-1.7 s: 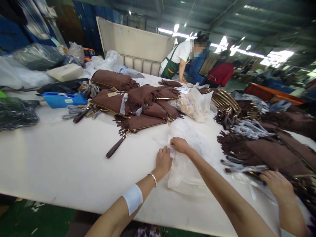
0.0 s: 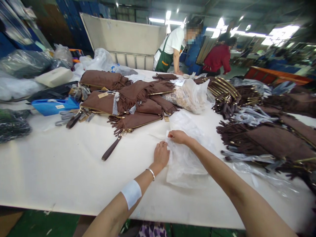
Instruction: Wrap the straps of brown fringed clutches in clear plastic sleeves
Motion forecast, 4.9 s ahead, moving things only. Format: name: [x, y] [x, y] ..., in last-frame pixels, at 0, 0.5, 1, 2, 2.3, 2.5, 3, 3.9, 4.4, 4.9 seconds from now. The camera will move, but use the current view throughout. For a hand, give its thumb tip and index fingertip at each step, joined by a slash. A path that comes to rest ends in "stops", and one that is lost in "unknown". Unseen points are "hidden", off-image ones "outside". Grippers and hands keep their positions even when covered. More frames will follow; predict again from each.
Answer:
stack of narrow clear plastic sleeves: [168, 148] [168, 149] [168, 148] [163, 153] [164, 156] [164, 154] [163, 155] [161, 154] [161, 155] [163, 150]
left hand: [167, 150]/[168, 145] [165, 143]/[164, 140] [167, 139]/[168, 139] [160, 142]/[160, 143] [160, 142]/[162, 143] stops
right hand: [172, 139]/[170, 137] [173, 142]/[171, 135] [181, 139]/[175, 135] [165, 142]/[164, 142] [165, 142]/[164, 143] [165, 142]/[165, 143] [166, 143]/[164, 143] [167, 143]/[165, 143] [167, 142]/[165, 142] [168, 140]/[165, 141]

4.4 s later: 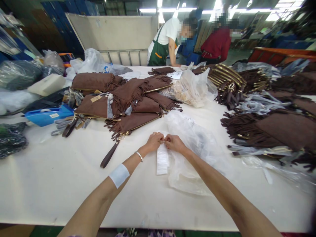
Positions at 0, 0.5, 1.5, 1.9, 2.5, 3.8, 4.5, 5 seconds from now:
stack of narrow clear plastic sleeves: [162, 156] [164, 150] [164, 148] [164, 148] [164, 148] [165, 154] stops

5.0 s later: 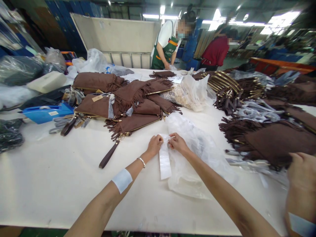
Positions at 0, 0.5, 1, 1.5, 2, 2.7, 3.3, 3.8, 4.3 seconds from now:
left hand: [162, 142]/[163, 142] [163, 142]/[163, 143] [164, 143]/[165, 143] [163, 143]/[163, 143] [161, 139]/[162, 140] [156, 142]/[158, 143] [155, 143]/[157, 144] stops

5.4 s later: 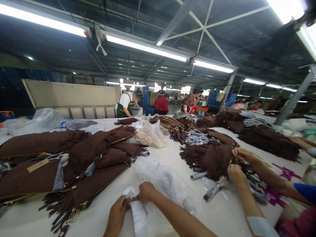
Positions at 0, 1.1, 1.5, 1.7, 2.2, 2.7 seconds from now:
left hand: [130, 198]/[130, 203] [129, 204]/[132, 206] [129, 204]/[132, 205] [128, 204]/[132, 202] [127, 206]/[132, 204] [127, 208]/[133, 204]
right hand: [132, 202]/[142, 193] [134, 204]/[141, 194] [138, 183]/[141, 189] [136, 184]/[137, 185] [145, 195]/[143, 189] [139, 195]/[137, 197]

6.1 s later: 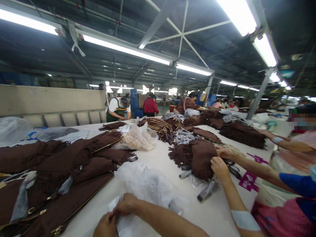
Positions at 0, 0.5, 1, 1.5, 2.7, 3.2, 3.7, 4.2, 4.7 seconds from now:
stack of narrow clear plastic sleeves: [121, 223] [123, 226] [124, 227] [122, 226] [122, 225] [122, 226] [124, 226] [126, 230] [126, 231]
left hand: [115, 212]/[117, 216] [114, 214]/[117, 216] [116, 213]/[119, 215] [116, 220]/[117, 213] [114, 213]/[118, 211] [113, 213]/[118, 209] [114, 213]/[119, 208] [116, 209]/[117, 210] [116, 210]/[116, 215]
right hand: [119, 190]/[123, 192] [117, 209]/[118, 210] [120, 215]/[117, 217] [118, 215]/[120, 210] [118, 212]/[118, 212] [118, 211]/[116, 211] [117, 213]/[118, 210] [116, 212]/[119, 208] [119, 212]/[121, 210]

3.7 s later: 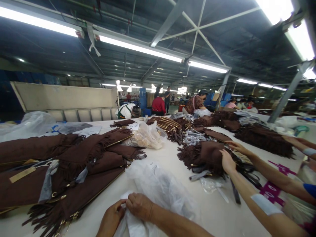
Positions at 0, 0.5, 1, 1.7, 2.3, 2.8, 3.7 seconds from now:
stack of narrow clear plastic sleeves: [134, 222] [135, 226] [135, 226] [137, 232] [137, 236] [135, 232] [137, 227]
left hand: [124, 208]/[128, 203] [126, 204]/[127, 205] [127, 205]/[126, 209] [127, 205]/[127, 206] [125, 209]/[125, 211] [121, 212]/[123, 212] [121, 209]/[123, 211]
right hand: [127, 208]/[127, 204] [126, 207]/[129, 203] [128, 207]/[131, 205] [127, 208]/[124, 204] [132, 204]/[129, 206] [133, 202]/[133, 203] [136, 201]/[134, 203]

